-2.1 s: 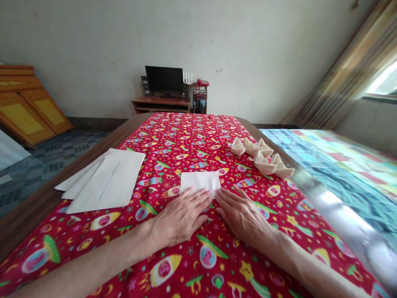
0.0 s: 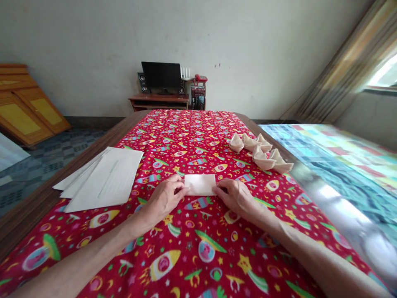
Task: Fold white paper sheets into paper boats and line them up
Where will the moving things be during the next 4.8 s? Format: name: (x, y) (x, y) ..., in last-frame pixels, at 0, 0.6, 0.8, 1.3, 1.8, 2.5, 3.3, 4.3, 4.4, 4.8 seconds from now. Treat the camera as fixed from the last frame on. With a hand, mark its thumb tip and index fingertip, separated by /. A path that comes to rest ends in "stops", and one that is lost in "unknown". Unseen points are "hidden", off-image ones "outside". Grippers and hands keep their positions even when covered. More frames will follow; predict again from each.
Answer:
left hand: (189, 186)/(184, 195) (187, 182)/(187, 177) (196, 188)/(204, 184) (203, 201)/(212, 188) (205, 203)/(212, 191) (186, 210)/(196, 194) (189, 210)/(199, 195) (188, 198)/(200, 183) (191, 205)/(202, 196) (195, 208)/(195, 212)
right hand: (215, 188)/(218, 194) (216, 186)/(220, 189) (216, 185)/(220, 189) (216, 186)/(221, 189) (215, 189)/(214, 190) (221, 204)/(214, 194) (225, 189)/(222, 190) (213, 197)/(213, 201) (210, 205)/(212, 209) (210, 206)/(212, 208)

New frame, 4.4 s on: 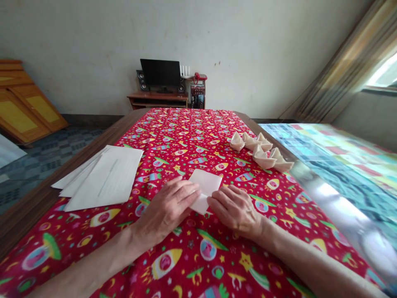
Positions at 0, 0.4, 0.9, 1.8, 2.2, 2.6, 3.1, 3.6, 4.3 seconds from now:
left hand: (193, 204)/(203, 194) (196, 207)/(196, 210) (191, 200)/(187, 206) (190, 200)/(193, 188) (195, 212)/(211, 204) (187, 216)/(209, 203) (194, 212)/(204, 205) (190, 192)/(203, 190) (170, 200)/(190, 186)
right hand: (212, 203)/(213, 207) (211, 205)/(213, 207) (219, 210)/(212, 206) (217, 210)/(213, 209) (220, 213)/(219, 216) (217, 212)/(217, 213) (227, 190)/(216, 182) (224, 202)/(221, 201) (211, 215)/(200, 200)

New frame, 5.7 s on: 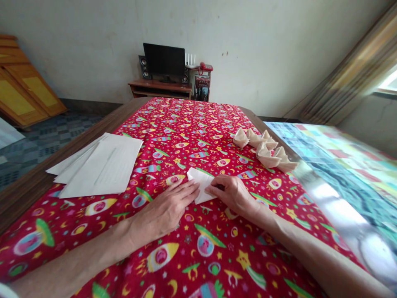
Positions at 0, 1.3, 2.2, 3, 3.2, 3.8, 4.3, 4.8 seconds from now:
left hand: (180, 204)/(203, 192) (183, 212)/(208, 199) (179, 214)/(205, 202) (205, 190)/(207, 169) (206, 192)/(207, 172) (205, 192)/(203, 176) (200, 181)/(198, 182) (190, 190)/(205, 188)
right hand: (208, 189)/(213, 193) (218, 197)/(208, 193) (219, 213)/(209, 201) (220, 190)/(225, 186) (220, 188)/(225, 187) (217, 191)/(218, 187) (220, 192)/(218, 196) (216, 204)/(216, 199)

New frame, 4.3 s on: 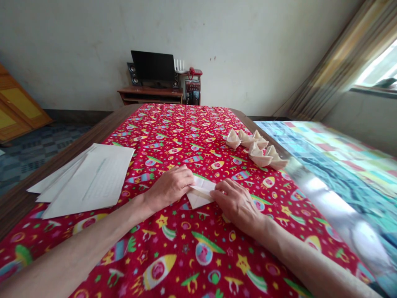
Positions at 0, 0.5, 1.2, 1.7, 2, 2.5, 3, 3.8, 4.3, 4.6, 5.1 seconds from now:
folded white paper sheet: (201, 190) (202, 190) (203, 190) (202, 190) (203, 190) (201, 182) (197, 180) (197, 177) stops
left hand: (195, 186)/(193, 188) (185, 197)/(201, 193) (189, 205)/(197, 190) (194, 187)/(196, 172) (194, 189)/(198, 172) (191, 177)/(195, 159) (185, 184)/(187, 187) (182, 176)/(176, 183) (190, 189)/(203, 183) (198, 195)/(208, 181) (197, 198)/(206, 182)
right hand: (215, 196)/(214, 200) (212, 209)/(213, 203) (221, 206)/(219, 204) (217, 197)/(223, 201) (214, 197)/(217, 182) (217, 181)/(217, 182) (209, 188)/(210, 190) (212, 176)/(218, 183) (212, 177)/(218, 182) (213, 176)/(212, 169) (207, 199)/(200, 183)

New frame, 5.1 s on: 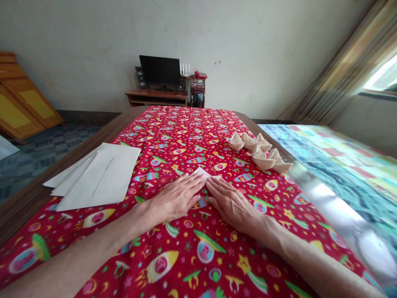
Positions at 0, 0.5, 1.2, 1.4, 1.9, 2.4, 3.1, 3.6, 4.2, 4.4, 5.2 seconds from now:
folded white paper sheet: (200, 175) (199, 177) (199, 176) (199, 176) (198, 176) (198, 174) (192, 170) (191, 170) (198, 178) (198, 182) (199, 184)
left hand: (200, 197)/(209, 182) (178, 194)/(188, 184) (190, 181)/(196, 175) (190, 180)/(196, 177) (192, 182)/(196, 177) (193, 180)/(195, 178) (200, 178)/(200, 170) (193, 177)/(195, 182) (185, 177)/(196, 165) (188, 179)/(197, 173) (190, 183)/(200, 178)
right hand: (210, 199)/(203, 183) (217, 193)/(210, 190) (207, 184)/(205, 185) (206, 183)/(205, 185) (208, 181)/(207, 184) (205, 180)/(203, 177) (203, 177)/(203, 180) (198, 177)/(199, 175) (210, 174)/(211, 175) (211, 179)/(210, 181) (208, 182)/(208, 185)

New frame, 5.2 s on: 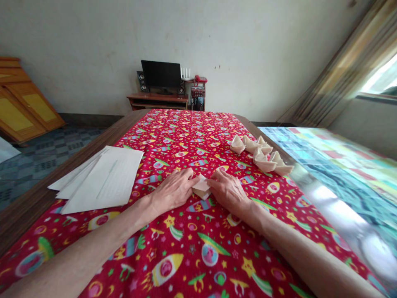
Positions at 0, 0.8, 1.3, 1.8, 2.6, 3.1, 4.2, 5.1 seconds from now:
left hand: (192, 186)/(202, 181) (192, 187)/(201, 182) (193, 189)/(202, 184) (195, 192)/(199, 191) (196, 201)/(206, 186) (186, 201)/(197, 190) (196, 182)/(192, 187) (188, 200)/(207, 190)
right hand: (210, 184)/(210, 187) (208, 194)/(203, 197) (209, 196)/(202, 198) (211, 193)/(208, 193) (212, 205)/(202, 186) (219, 202)/(209, 190) (213, 186)/(215, 190) (212, 186)/(214, 187)

